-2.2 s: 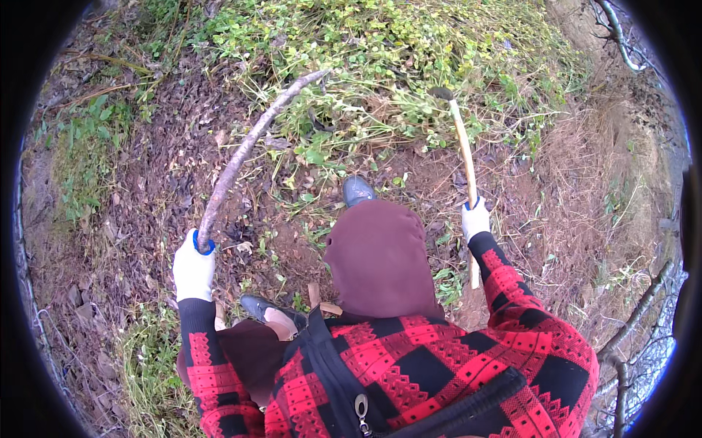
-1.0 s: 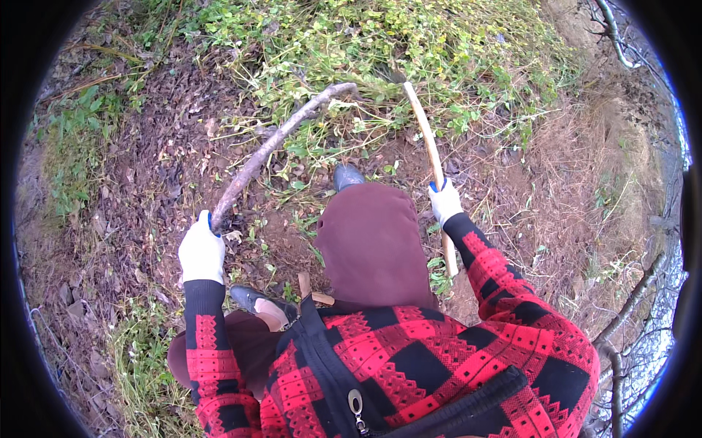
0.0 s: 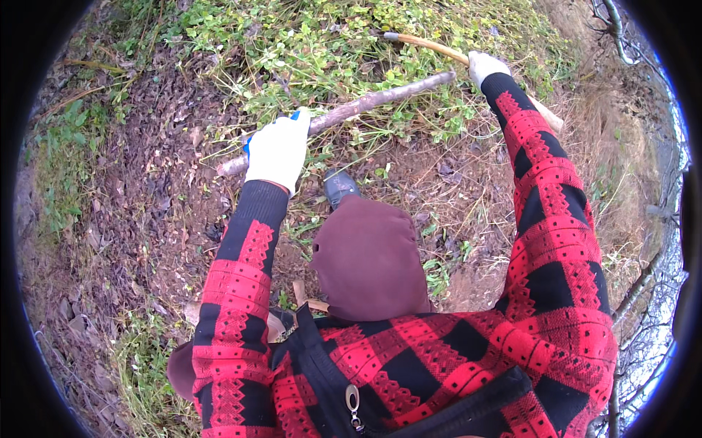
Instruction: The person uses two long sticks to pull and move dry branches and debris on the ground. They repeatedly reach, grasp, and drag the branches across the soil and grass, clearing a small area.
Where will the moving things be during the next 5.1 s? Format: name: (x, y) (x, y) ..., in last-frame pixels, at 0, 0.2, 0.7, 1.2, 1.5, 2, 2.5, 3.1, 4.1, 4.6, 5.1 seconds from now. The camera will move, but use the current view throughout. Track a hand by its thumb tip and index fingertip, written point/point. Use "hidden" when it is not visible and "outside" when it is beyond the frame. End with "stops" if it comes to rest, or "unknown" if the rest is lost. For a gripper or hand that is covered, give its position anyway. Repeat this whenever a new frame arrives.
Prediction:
curved grey-brown branch stick: (340, 114) (307, 115) (293, 138) (204, 165) (216, 165) (255, 185) (304, 203) (281, 207) (281, 221) (197, 255) (177, 261)
sickle with long pale wooden handle: (461, 58) (465, 77) (477, 199) (395, 182) (434, 108) (413, 114) (440, 103) (436, 172) (423, 190) (322, 151) (426, 140)
bunch of cut green weeds: (329, 96) (329, 96) (329, 96) (312, 122) (314, 114) (309, 107) (312, 100) (308, 105) (298, 119) (220, 138) (190, 151)
left hand: (292, 133)/(291, 126) (258, 148)/(259, 142) (241, 170)/(242, 165) (156, 243)/(151, 223) (170, 251)/(163, 235) (232, 286)/(222, 278) (302, 281)/(296, 278) (294, 273)/(285, 274) (295, 294)/(286, 293) (224, 292)/(218, 294) (218, 314)/(214, 316)
right hand: (469, 63)/(474, 64) (481, 94)/(485, 95) (469, 219)/(477, 219) (395, 209)/(404, 203) (419, 126)/(428, 133) (403, 122)/(409, 135) (431, 118)/(434, 131) (427, 180)/(433, 194) (420, 203)/(427, 226) (336, 174)/(347, 181) (421, 159)/(429, 169)

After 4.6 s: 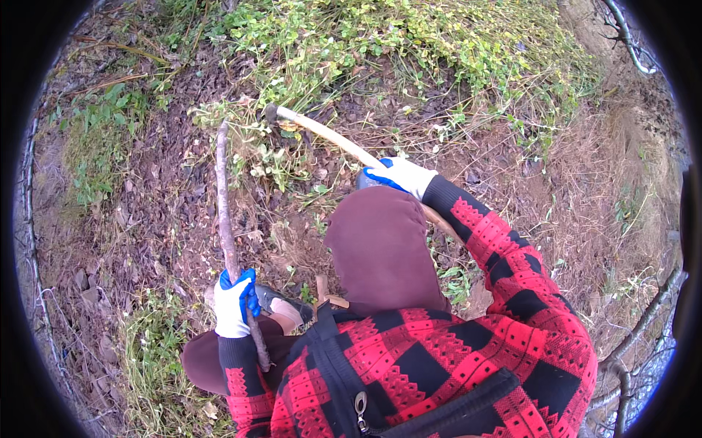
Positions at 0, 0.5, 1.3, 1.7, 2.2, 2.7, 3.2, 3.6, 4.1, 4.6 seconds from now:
curved grey-brown branch stick: (227, 235) (207, 238) (302, 177) (320, 163) (316, 155) (325, 152) (332, 156) (330, 155) (339, 160) (337, 163)
sickle with long pale wooden handle: (356, 151) (455, 149) (431, 124) (408, 27) (422, 50) (457, 108) (377, 7) (426, 61) (451, 66) (352, 37)
bunch of cut green weeds: (263, 126) (242, 127) (301, 91) (299, 92) (293, 99) (295, 90) (292, 90) (291, 93) (294, 94) (289, 99)
left hand: (248, 273)/(242, 275) (239, 293)/(235, 295) (282, 258)/(269, 253) (291, 220)/(282, 212) (297, 206)/(289, 200) (303, 211)/(294, 206) (311, 213)/(301, 211) (309, 213)/(300, 208) (320, 222)/(310, 219) (317, 220)/(307, 217)
right hand: (368, 173)/(378, 182) (449, 167)/(457, 178) (432, 152)/(436, 156) (404, 43)/(418, 53) (427, 72)/(439, 73) (466, 157)/(476, 156) (369, 20)/(379, 27) (430, 95)/(443, 94) (460, 132)/(473, 131) (357, 54)/(366, 48)

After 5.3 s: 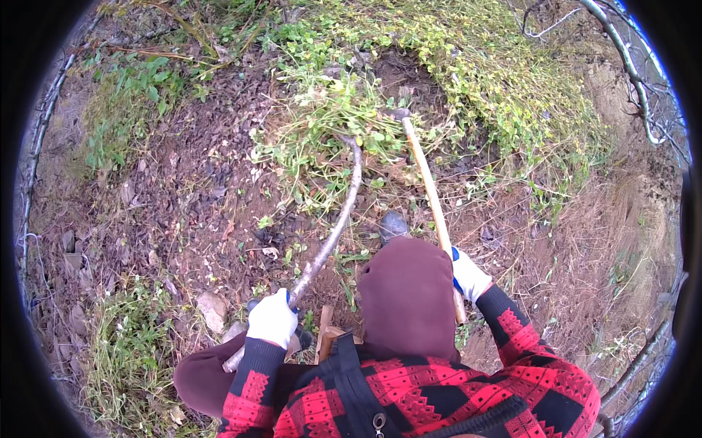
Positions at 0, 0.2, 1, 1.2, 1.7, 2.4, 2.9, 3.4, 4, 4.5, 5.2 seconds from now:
curved grey-brown branch stick: (329, 245) (317, 248) (302, 222) (305, 218) (304, 217) (290, 242) (290, 236) (277, 246) (232, 324) (237, 306) (234, 317)
sickle with long pale wooden handle: (435, 205) (432, 199) (429, 106) (407, 104) (396, 137) (425, 160) (341, 96) (371, 144) (334, 249) (331, 154) (342, 130)
bunch of cut green weeds: (332, 126) (329, 126) (312, 125) (311, 124) (315, 123) (317, 124) (294, 126) (288, 145) (279, 215) (250, 193) (251, 193)
left hand: (294, 307)/(286, 301) (287, 313)/(278, 307) (290, 286)/(283, 283) (290, 287)/(283, 284) (285, 285)/(279, 283) (271, 295)/(267, 293) (269, 289)/(268, 288) (262, 280)/(262, 277) (214, 370)/(207, 357) (220, 345)/(217, 338) (221, 337)/(220, 335)
right hand: (434, 259)/(440, 261) (437, 259)/(445, 258) (422, 138)/(429, 144) (401, 115)/(402, 125) (407, 179)/(414, 176) (434, 212)/(442, 209) (339, 119)/(345, 126) (392, 183)/(407, 185) (376, 312)/(383, 288) (339, 216)/(357, 213) (368, 162)/(376, 152)

